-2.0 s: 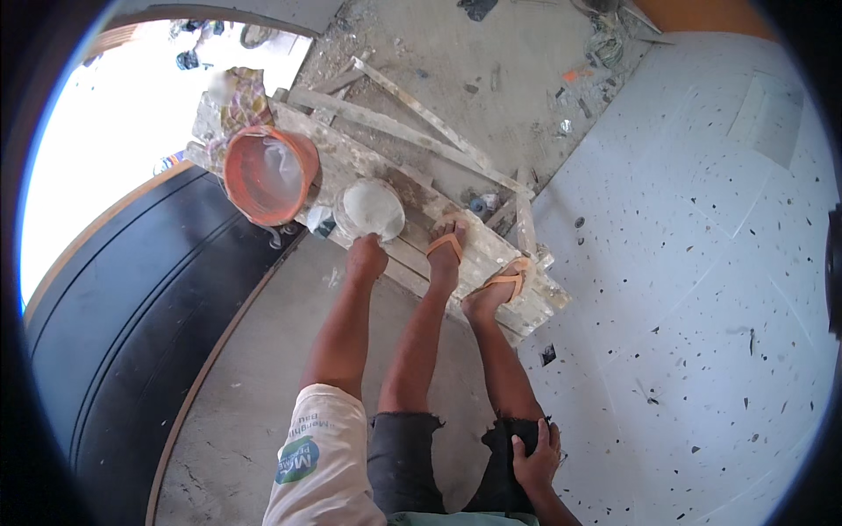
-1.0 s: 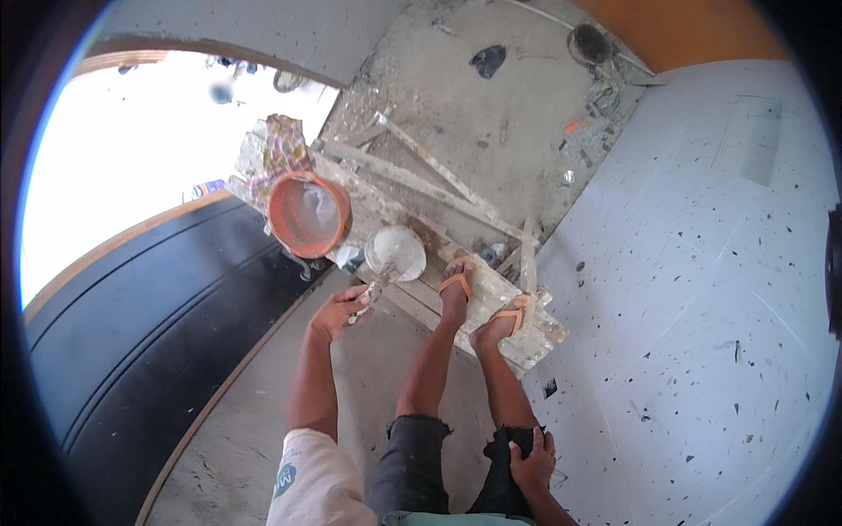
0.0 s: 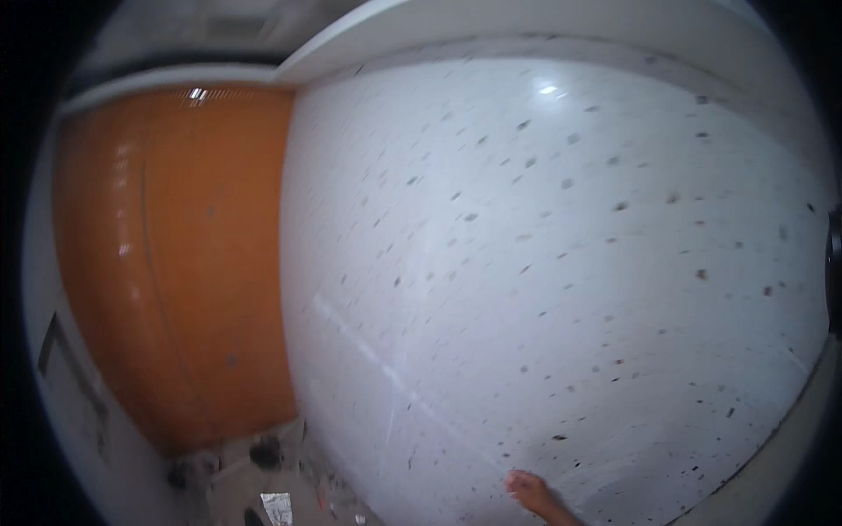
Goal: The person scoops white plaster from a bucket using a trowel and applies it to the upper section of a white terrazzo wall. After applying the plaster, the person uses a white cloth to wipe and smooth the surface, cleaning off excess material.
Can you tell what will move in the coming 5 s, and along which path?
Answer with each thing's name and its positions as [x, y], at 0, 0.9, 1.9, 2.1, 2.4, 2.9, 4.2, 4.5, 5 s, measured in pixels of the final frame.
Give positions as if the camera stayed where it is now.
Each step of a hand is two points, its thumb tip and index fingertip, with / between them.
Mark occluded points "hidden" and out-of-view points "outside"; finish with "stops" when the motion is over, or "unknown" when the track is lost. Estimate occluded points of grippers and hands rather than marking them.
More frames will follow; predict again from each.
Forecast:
metal putty knife: [280, 521] [500, 97] [504, 90] [505, 87] [498, 92] [518, 86] [483, 70] [491, 67] [518, 64]
left hand: outside [492, 125]/[492, 104] [501, 109]/[501, 91] [499, 106]/[499, 89] [492, 110]/[493, 92] [514, 107]/[513, 87] [490, 59]/[482, 60] [497, 53]/[489, 52] [528, 52]/[519, 53]
right hand: [509, 482]/[507, 476] [641, 398]/[628, 416] [640, 402]/[629, 422] [640, 403]/[629, 422] [640, 404]/[630, 422] [642, 400]/[631, 417] [638, 406]/[629, 421] [637, 402]/[629, 419] [624, 416]/[619, 429]

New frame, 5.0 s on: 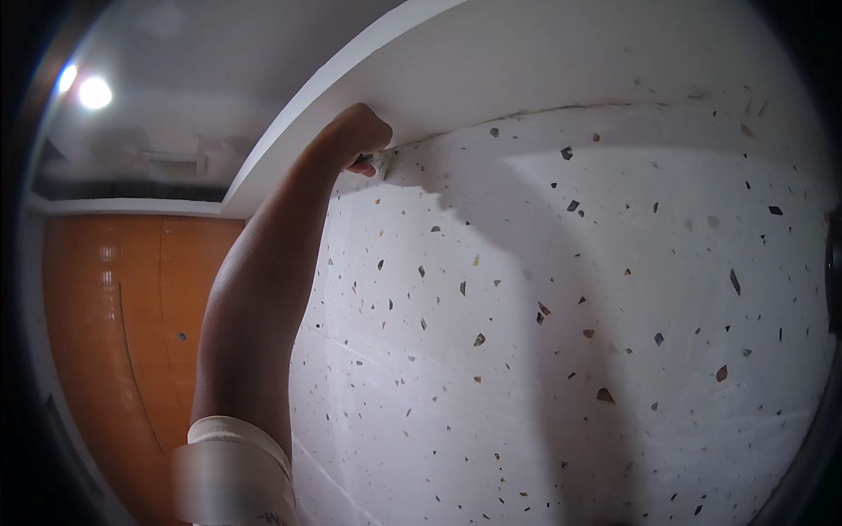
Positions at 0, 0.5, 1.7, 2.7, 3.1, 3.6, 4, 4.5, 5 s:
metal putty knife: [375, 162] [413, 142] [420, 185] [428, 180] [393, 185] [395, 162] [434, 145] [430, 141] [484, 163]
left hand: [382, 142]/[375, 147] [428, 124]/[420, 130] [426, 212]/[418, 190] [429, 207]/[425, 184] [388, 212]/[392, 198] [402, 142]/[399, 151] [444, 121]/[440, 135] [418, 157]/[416, 162] [492, 208]/[486, 172]

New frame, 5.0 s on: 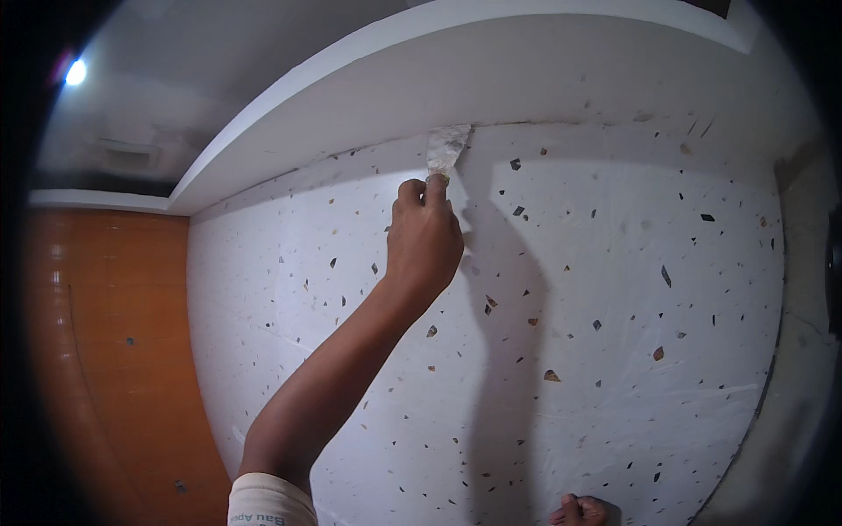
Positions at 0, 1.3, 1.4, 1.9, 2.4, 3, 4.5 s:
metal putty knife: [439, 170] [439, 177] [446, 172] [453, 175] [459, 192] [393, 372] [453, 145]
left hand: [445, 211]/[441, 178] [446, 213]/[439, 184] [452, 206]/[445, 175] [454, 215]/[444, 181] [456, 232]/[452, 198] [396, 386]/[408, 374] [476, 473]/[471, 478]
right hand: [571, 496]/[564, 513] [570, 497]/[563, 513] [569, 497]/[563, 513] [571, 498]/[565, 513] [569, 497]/[563, 514] [562, 494]/[553, 495] [484, 151]/[471, 134]

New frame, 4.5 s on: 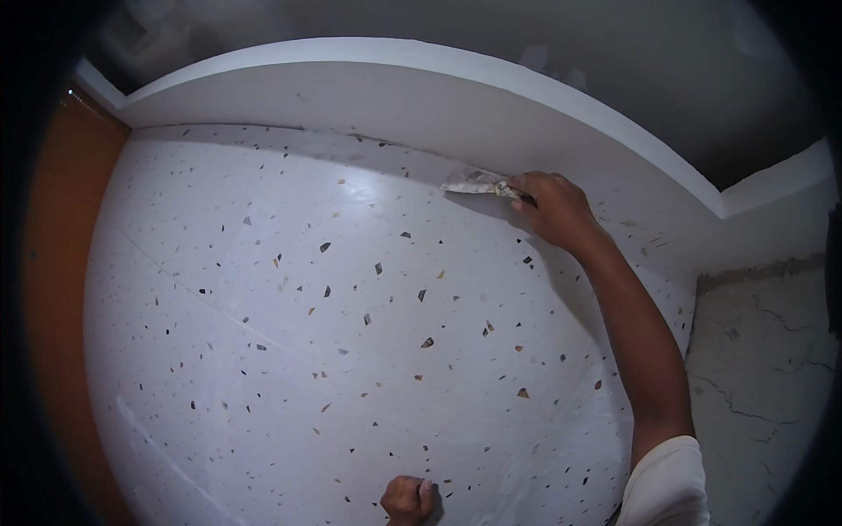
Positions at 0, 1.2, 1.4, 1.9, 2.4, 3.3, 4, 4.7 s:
metal putty knife: [497, 188] [565, 243] [554, 237] [551, 235] [564, 237] [580, 240] [579, 244] [593, 246]
right hand: [524, 206]/[515, 186] [558, 278]/[569, 251] [539, 263]/[553, 242] [541, 256]/[548, 247] [553, 258]/[563, 245] [594, 259]/[592, 239] [568, 263]/[577, 256] [586, 264]/[592, 257]

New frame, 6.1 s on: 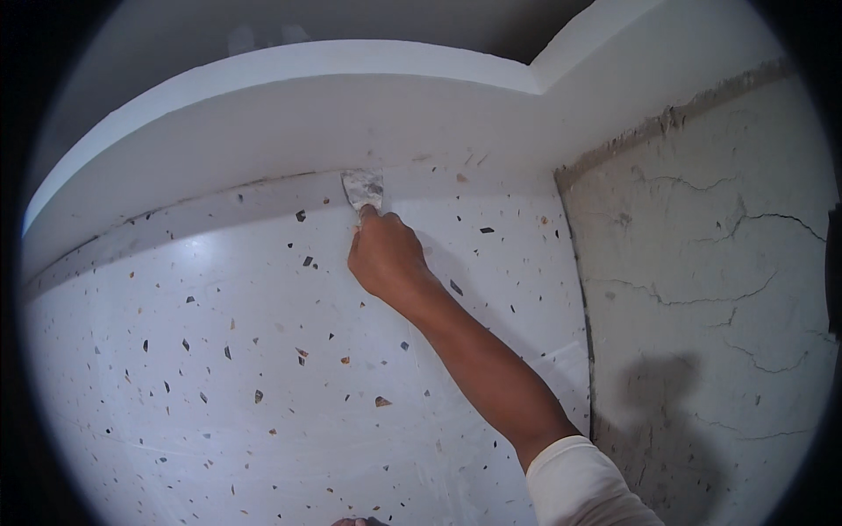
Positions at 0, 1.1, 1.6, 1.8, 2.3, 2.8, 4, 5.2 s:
metal putty knife: [367, 208] outside hidden hidden hidden hidden hidden hidden
left hand: [362, 522]/[358, 522] outside unknown
right hand: [365, 232]/[373, 217] outside unknown

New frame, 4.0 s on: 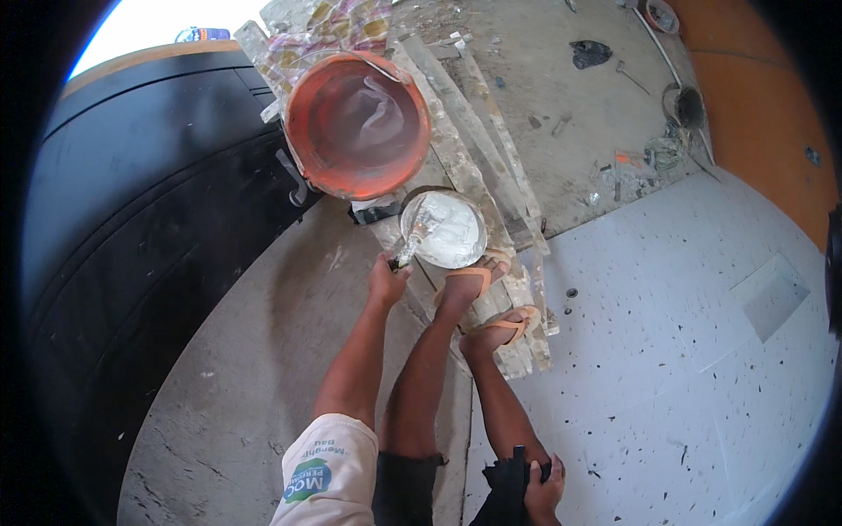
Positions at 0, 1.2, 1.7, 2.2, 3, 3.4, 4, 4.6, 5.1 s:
white cloth: [378, 112] [350, 113] [442, 223] outside hidden hidden hidden hidden hidden
left hand: [407, 268]/[390, 253] [353, 115]/[353, 119] [316, 292]/[354, 229] outside unknown
right hand: [535, 466]/[556, 456] [525, 469]/[547, 460] [526, 458]/[546, 448] outside/[731, 510] unknown

